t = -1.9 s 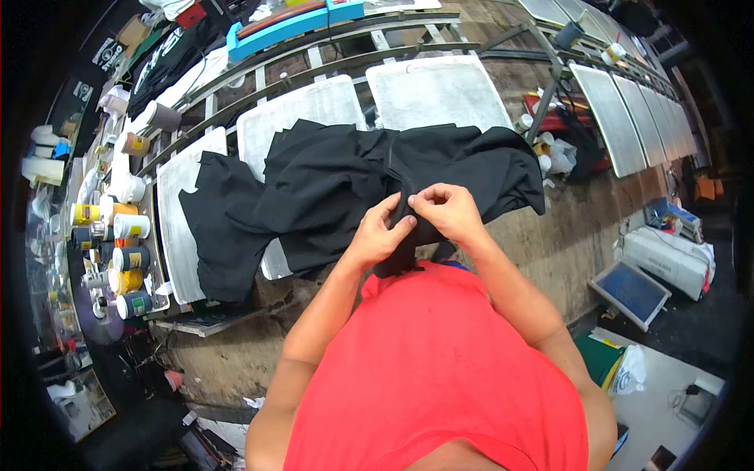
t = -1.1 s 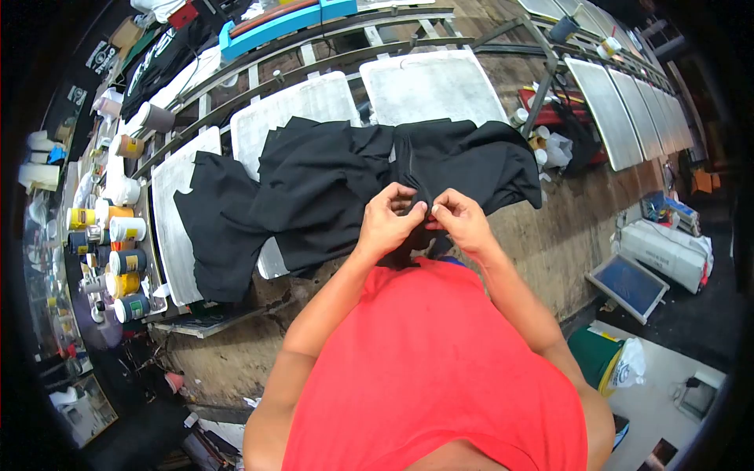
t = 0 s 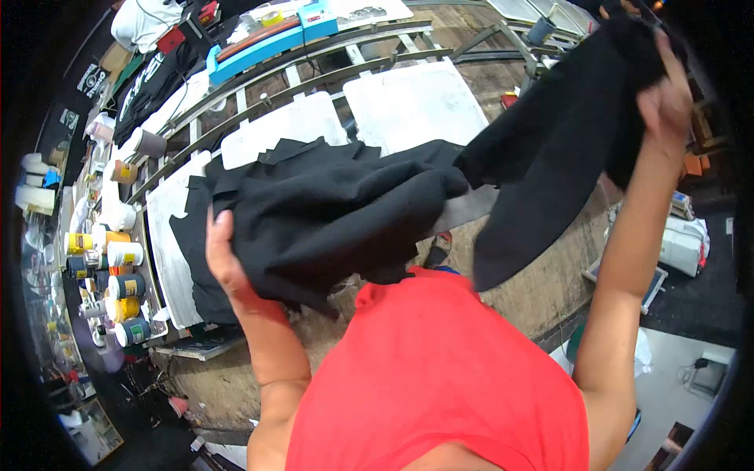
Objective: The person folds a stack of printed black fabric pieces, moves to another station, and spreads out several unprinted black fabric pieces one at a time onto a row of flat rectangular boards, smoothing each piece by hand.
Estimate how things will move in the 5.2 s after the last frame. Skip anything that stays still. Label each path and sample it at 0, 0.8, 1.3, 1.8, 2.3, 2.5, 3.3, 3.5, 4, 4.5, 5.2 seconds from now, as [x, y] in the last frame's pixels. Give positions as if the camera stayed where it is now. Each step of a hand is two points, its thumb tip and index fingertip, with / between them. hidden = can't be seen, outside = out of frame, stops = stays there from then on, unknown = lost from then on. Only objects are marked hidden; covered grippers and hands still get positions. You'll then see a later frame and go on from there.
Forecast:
black fabric piece: [560, 147] [451, 151] stops
black fabric piece: hidden hidden hidden hidden hidden hidden [189, 207] [148, 188] [188, 138] [425, 162] [427, 150]
bundle of black fabric pieces: [336, 224] [372, 233] [416, 258] [608, 344] [630, 339] [613, 331] [544, 253] [550, 251] [555, 257] [563, 281] [577, 306]
left hand: [216, 214]/[237, 180] [390, 219]/[385, 193] [423, 298]/[409, 278] [620, 398]/[623, 377] [651, 362]/[654, 348] [642, 357]/[645, 345] [90, 217]/[90, 205] unknown
right hand: [660, 42]/[647, 26] [408, 199]/[401, 187] [437, 299]/[441, 294] [613, 392]/[637, 377] [637, 350]/[648, 315] [629, 340]/[633, 323] [622, 272]/[629, 257] [633, 265]/[638, 249] [632, 280]/[641, 266] [622, 309]/[633, 298] [622, 349]/[630, 344]

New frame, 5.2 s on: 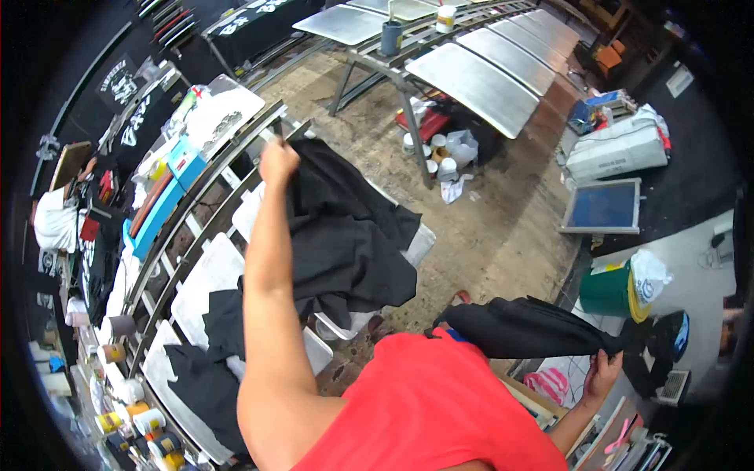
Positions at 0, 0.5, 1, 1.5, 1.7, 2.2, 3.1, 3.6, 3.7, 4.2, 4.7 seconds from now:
black fabric piece: [336, 230] [307, 56] [483, 61] [473, 86] stops
black fabric piece: hidden hidden hidden hidden hidden [549, 128] [516, 50] [519, 66] stops
bundle of black fabric pieces: [530, 327] [583, 260] [616, 213] [605, 137] [599, 114] [591, 75] [566, 43] [602, 58] [609, 61] [626, 71] [619, 65]
left hand: [287, 145]/[284, 142] outside outside [607, 128]/[606, 117] [615, 114]/[610, 109] [583, 60]/[579, 58] [569, 40]/[564, 37] [611, 64]/[609, 62] [618, 70]/[616, 67] [628, 74]/[628, 75] [624, 68]/[623, 69]
right hand: [601, 345]/[609, 335] [623, 263]/[628, 254] [636, 220]/[639, 216] [615, 140]/[614, 134] [612, 124]/[610, 115] [614, 87]/[615, 81] [567, 32]/[561, 27] [607, 61]/[610, 58] [612, 63]/[615, 61] [626, 72]/[627, 70] [621, 66]/[622, 65]

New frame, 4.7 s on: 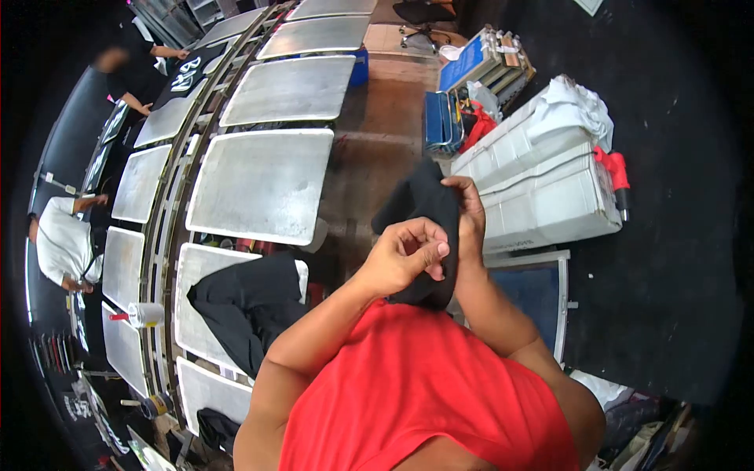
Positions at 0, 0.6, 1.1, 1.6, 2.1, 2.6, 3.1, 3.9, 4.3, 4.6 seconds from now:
black fabric piece: hidden hidden hidden [418, 146] [347, 118] [287, 152] stops
black fabric piece: hidden hidden hidden hidden hidden hidden hidden [437, 123] [318, 66] [311, 77]
bundle of black fabric pieces: [424, 224] [300, 164] [299, 146] [291, 202] [265, 181] [276, 162] [340, 124] [307, 173] [314, 153] [352, 98]
left hand: [445, 241]/[443, 242] [331, 158]/[326, 163] [304, 132]/[311, 136] [231, 248]/[229, 240] [253, 200]/[256, 196] [303, 154]/[300, 165] [361, 126]/[353, 123] [231, 208]/[233, 218] [296, 141]/[296, 146] [347, 86]/[344, 88]
right hand: [441, 196]/[445, 182] [318, 137]/[324, 140] [315, 114]/[308, 119] [455, 63]/[451, 65] [287, 54]/[287, 58] [298, 150]/[314, 152] [371, 128]/[370, 131] [409, 9]/[409, 10] [291, 61]/[295, 67] [359, 92]/[367, 92]

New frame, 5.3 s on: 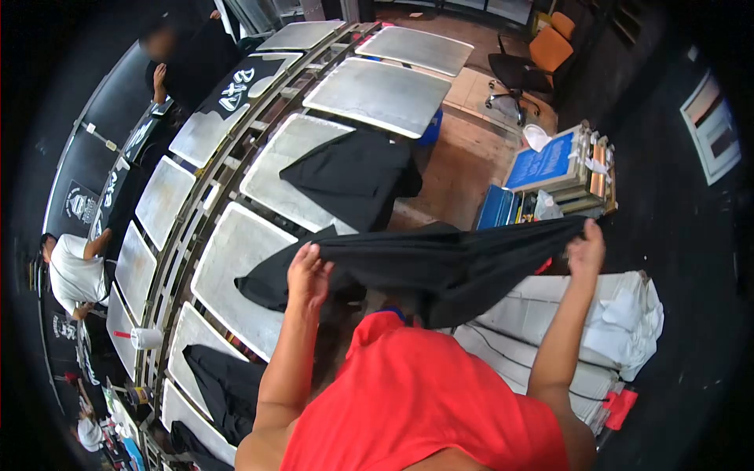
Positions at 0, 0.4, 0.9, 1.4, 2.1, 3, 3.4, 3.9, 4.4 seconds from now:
black fabric piece: [501, 265] [526, 204] [401, 94] stops
black fabric piece: hidden hidden hidden hidden [535, 75] [428, 24] [428, 24] [433, 28] outside
bundle of black fabric pieces: [383, 261] [351, 248] [400, 199] [469, 170] [393, 140] [370, 103] [299, 23] [298, 32] [298, 32]
left hand: [316, 243]/[315, 238] [249, 192]/[252, 190] [371, 107]/[368, 106] [490, 65]/[491, 67] [334, 38]/[342, 38] outside [411, 28]/[402, 31] [449, 69]/[446, 75] [439, 30]/[433, 28]
right hand: [591, 215]/[587, 214] [599, 86]/[600, 89] [391, 40]/[395, 47] [500, 80]/[506, 83] [583, 29]/[581, 30] [431, 15]/[430, 24] outside [413, 44]/[408, 44] outside

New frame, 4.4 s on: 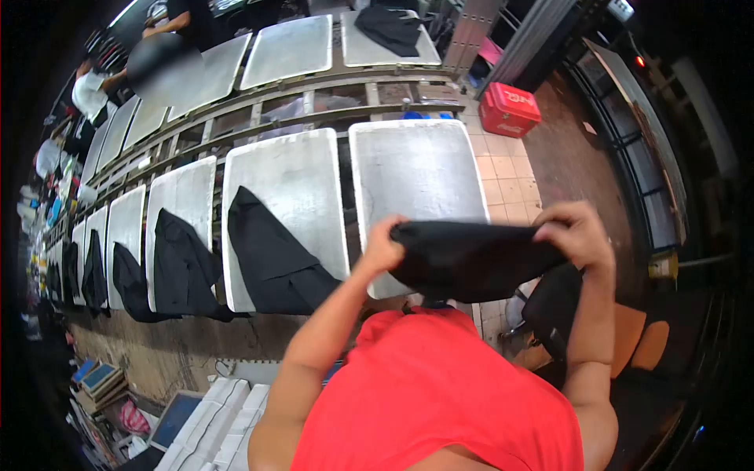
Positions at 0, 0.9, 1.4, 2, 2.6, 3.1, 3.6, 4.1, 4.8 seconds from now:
black fabric piece: [471, 257] [530, 253] [475, 234] [464, 198] [490, 162] [556, 151] [472, 215] [470, 215] [508, 183]
left hand: [407, 240]/[409, 225] [402, 350]/[390, 352] [475, 269]/[471, 262] [450, 258]/[439, 268] [449, 253]/[447, 256] [514, 269]/[493, 266] [470, 294]/[462, 302] [464, 300]/[457, 310] [467, 347]/[458, 348]
right hand: [541, 230]/[538, 226] [561, 260]/[557, 257] [514, 262]/[509, 256] [484, 194]/[475, 187] [455, 131]/[455, 129] [454, 71]/[434, 77] [454, 151]/[451, 152] [446, 138]/[441, 139] [433, 78]/[435, 80]

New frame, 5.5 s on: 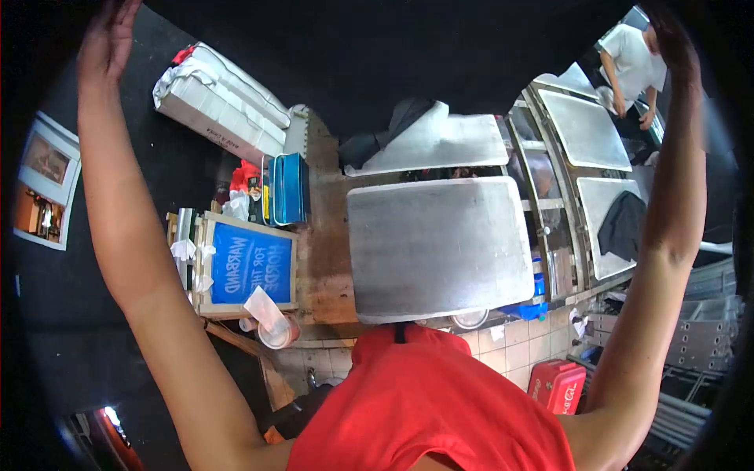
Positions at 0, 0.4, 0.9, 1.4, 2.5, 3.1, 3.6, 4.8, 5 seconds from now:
black fabric piece: [389, 47] [430, 83] [444, 194] [443, 217] [422, 293] [433, 302] [455, 310] [455, 326] [453, 326]

